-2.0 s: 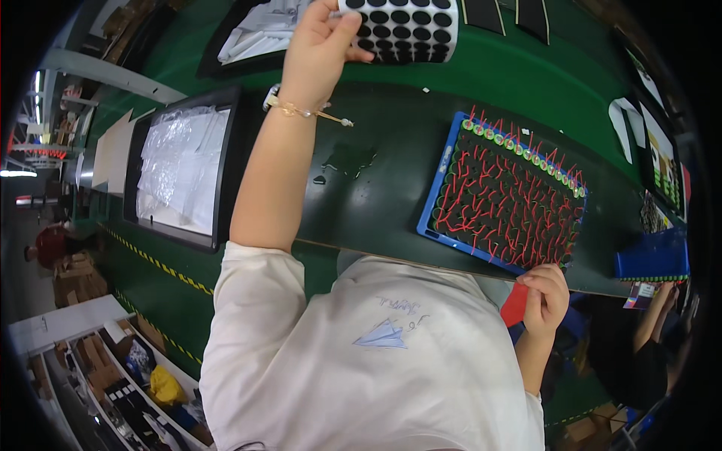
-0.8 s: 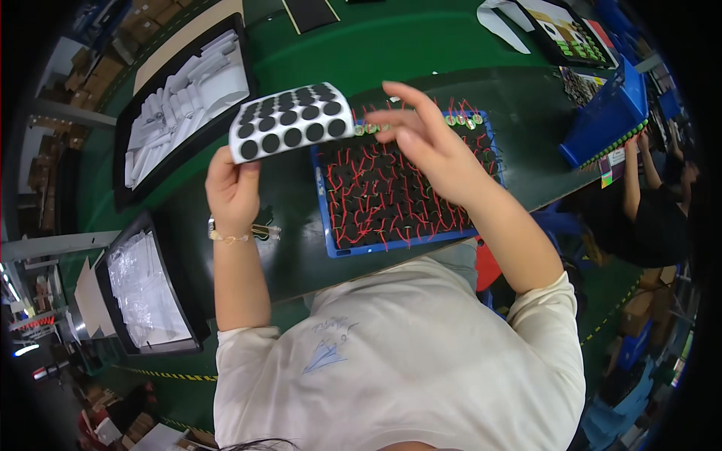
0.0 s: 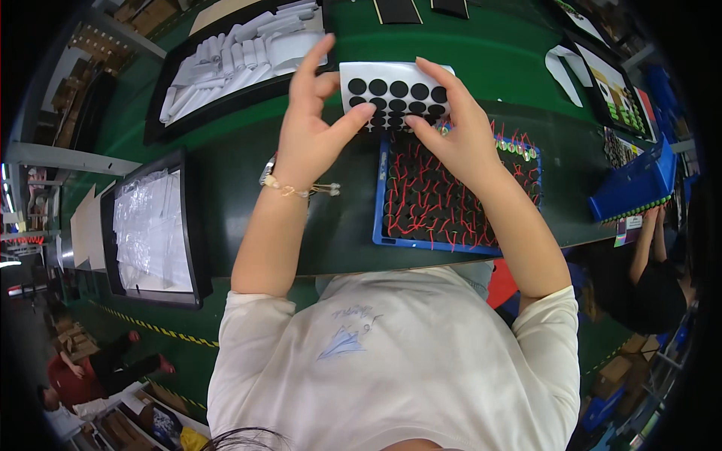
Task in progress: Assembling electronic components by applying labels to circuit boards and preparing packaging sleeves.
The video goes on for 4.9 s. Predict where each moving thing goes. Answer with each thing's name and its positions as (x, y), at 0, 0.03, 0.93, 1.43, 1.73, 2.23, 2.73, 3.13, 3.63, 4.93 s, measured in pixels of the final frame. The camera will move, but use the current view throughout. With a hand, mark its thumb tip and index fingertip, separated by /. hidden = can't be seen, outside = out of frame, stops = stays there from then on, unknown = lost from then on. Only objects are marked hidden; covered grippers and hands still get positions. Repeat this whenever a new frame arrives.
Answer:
sheet of black dot stickers: (395, 96) (395, 97) (402, 103) (399, 102) (401, 104) (395, 116) (402, 106) (328, 75) (208, 115) (221, 114)
round black sticker: hidden hidden hidden hidden hidden hidden hidden (432, 50) hidden (387, 102)
round black sticker: hidden hidden hidden hidden hidden hidden hidden (428, 58) hidden (411, 121)
left hand: (361, 109)/(333, 53) (372, 110)/(344, 51) (382, 105)/(375, 73) (380, 98)/(379, 87) (384, 101)/(376, 69) (383, 124)/(383, 110) (384, 98)/(381, 91) (279, 63)/(283, 61) (152, 182)/(156, 155) (172, 167)/(173, 142)
right hand: (412, 122)/(417, 61) (413, 124)/(417, 65) (428, 113)/(414, 89) (434, 110)/(425, 82) (423, 126)/(414, 87) (424, 134)/(427, 122) (434, 104)/(432, 93) (437, 85)/(440, 50) (401, 131)/(376, 85) (421, 194)/(400, 116)

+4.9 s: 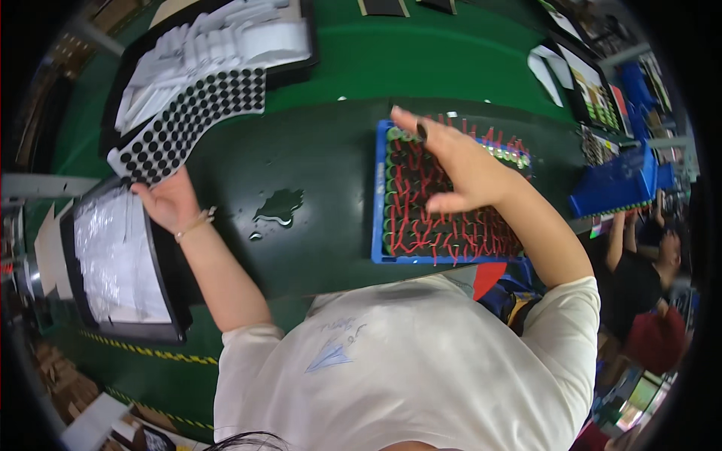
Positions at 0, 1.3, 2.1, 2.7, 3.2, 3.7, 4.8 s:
sheet of black dot stickers: (186, 116) (275, 138) (421, 110) (424, 127) stops
long white packaging sleeve: (548, 70) (548, 70) (581, 85) (425, 103) (189, 154) (189, 207) (205, 218)
round black sticker: (395, 109) hidden hidden (355, 173) (433, 155) (499, 143) (175, 169)
round black sticker: (422, 132) hidden hidden (428, 246) hidden hidden (181, 152)
left hand: (133, 184)/(132, 153) (223, 179)/(243, 135) (385, 157)/(399, 143) (437, 191)/(389, 109) (166, 217)/(160, 199) (220, 264)/(171, 265) (247, 274)/(201, 263)
right hand: (426, 210)/(416, 128) (544, 110)/(568, 87) (601, 109)/(627, 130) (418, 227)/(373, 192) (472, 222)/(535, 192) (490, 216)/(580, 192) (224, 196)/(176, 174)

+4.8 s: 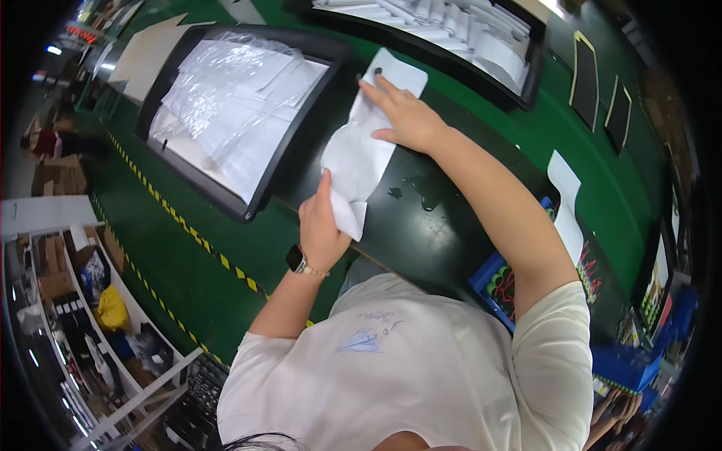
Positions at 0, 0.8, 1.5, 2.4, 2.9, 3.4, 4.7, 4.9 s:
sheet of black dot stickers: (566, 205) (566, 205) (566, 205) (558, 196) (591, 232) (593, 255) (605, 278) (605, 278)
long white packaging sleeve: (367, 141) (359, 143) (377, 150) (377, 150) (377, 150) (377, 150) (371, 194) (374, 197)
black tray of rolled white sleeves: (440, 34) (440, 34) (426, 44) (445, 50) (477, 49) (517, 76) (505, 89) (505, 89)
round black sticker: (360, 79) (474, 29) (559, 43) hidden hidden hidden (513, 135) (502, 134)
round black sticker: (378, 72) (511, 51) hidden hidden hidden hidden (517, 146) (495, 135)
left hand: (351, 212)/(324, 171) (314, 217)/(270, 178) (440, 89)/(387, 69) (414, 95)/(377, 62) (417, 97)/(395, 50) (425, 45)/(432, 26) (381, 187)/(404, 156) unknown
right hand: (379, 136)/(359, 84) (506, 90)/(474, 35) (552, 84)/(560, 46) (558, 238)/(579, 180) (583, 267)/(615, 230) (583, 290)/(616, 274) (507, 210)/(519, 151) (500, 204)/(508, 144)

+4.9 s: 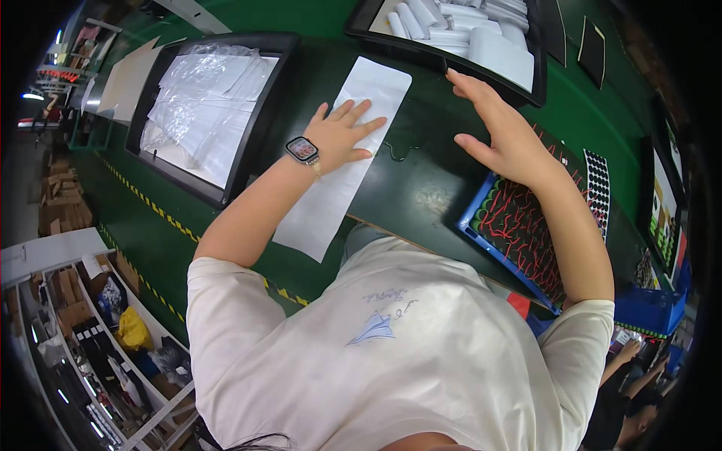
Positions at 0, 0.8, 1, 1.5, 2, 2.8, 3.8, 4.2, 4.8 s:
long white packaging sleeve: (340, 154) (351, 163) (337, 166) (376, 168) (385, 171) (399, 150) (423, 129) (420, 120) (417, 118)
round black sticker: (444, 65) (372, 66) (383, 68) (441, 56) (431, 96) (417, 150) (634, 265) (654, 245) (626, 202)
round black sticker: (438, 68) (383, 68) hidden hidden hidden hidden (590, 262) (620, 240) (592, 215)
right hand: (464, 137)/(450, 72) (421, 112)/(381, 70) (426, 117)/(390, 72) (467, 130)/(446, 64) (475, 219)/(464, 157) (394, 207)/(419, 159) (588, 272)/(630, 264) (619, 247)/(646, 245) (596, 228)/(626, 202)

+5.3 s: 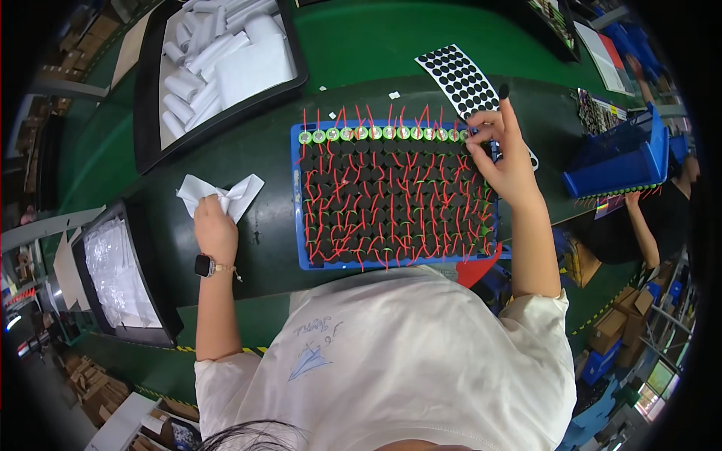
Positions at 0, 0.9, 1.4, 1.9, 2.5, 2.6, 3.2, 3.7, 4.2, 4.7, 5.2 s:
long white packaging sleeve: (221, 197) (223, 195) (222, 198) (223, 198) (230, 194) (225, 193) (229, 190) (231, 186) (231, 185) (225, 188) (216, 193)
round black sticker: (503, 90) (457, 85) (461, 83) (455, 81) (469, 68) (462, 66) (460, 61) (464, 60) (507, 84) (519, 73) (464, 66)
left hand: (218, 212)/(216, 198) (220, 212)/(219, 199) (221, 212)/(219, 199) (224, 212)/(222, 203) (239, 195)/(234, 190) (236, 192)/(230, 188) (236, 196)/(233, 186) (237, 199)/(231, 185) (234, 200)/(225, 182) (239, 199)/(203, 171) (254, 148)/(244, 125)
right hand: (474, 145)/(496, 91) (461, 139)/(460, 88) (463, 139)/(466, 88) (466, 136)/(457, 85) (481, 131)/(471, 74) (477, 127)/(465, 70) (479, 127)/(464, 67) (482, 135)/(465, 67) (488, 152)/(504, 91) (486, 130)/(514, 80) (457, 135)/(463, 72)

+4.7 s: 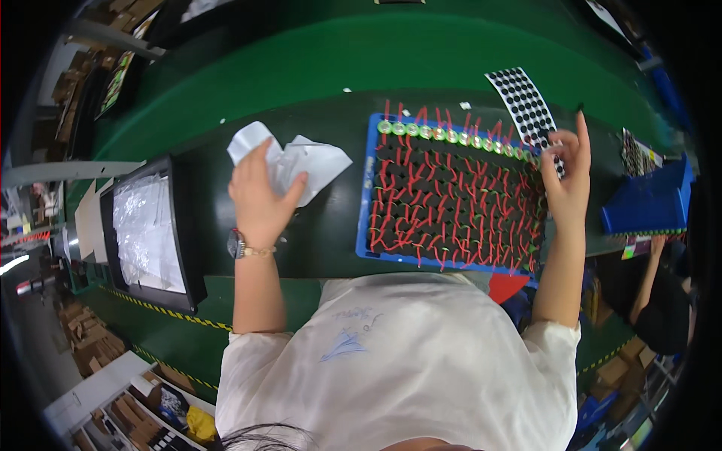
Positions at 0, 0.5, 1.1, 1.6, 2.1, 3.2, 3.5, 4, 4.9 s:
round black sticker: (580, 107) (535, 92) (508, 93) (521, 117) (524, 124) (520, 130) (518, 132) (506, 132) (544, 129)
left hand: (299, 177)/(268, 141) (330, 128)/(322, 103) (313, 157)/(308, 132) (296, 161)/(292, 140) unknown
right hand: (545, 154)/(575, 113) (519, 154)/(534, 97) (505, 149)/(509, 97) (508, 168)/(522, 116) (511, 174)/(524, 126) (503, 167)/(517, 120) (504, 183)/(522, 133) (498, 187)/(513, 135) (509, 184)/(548, 130)

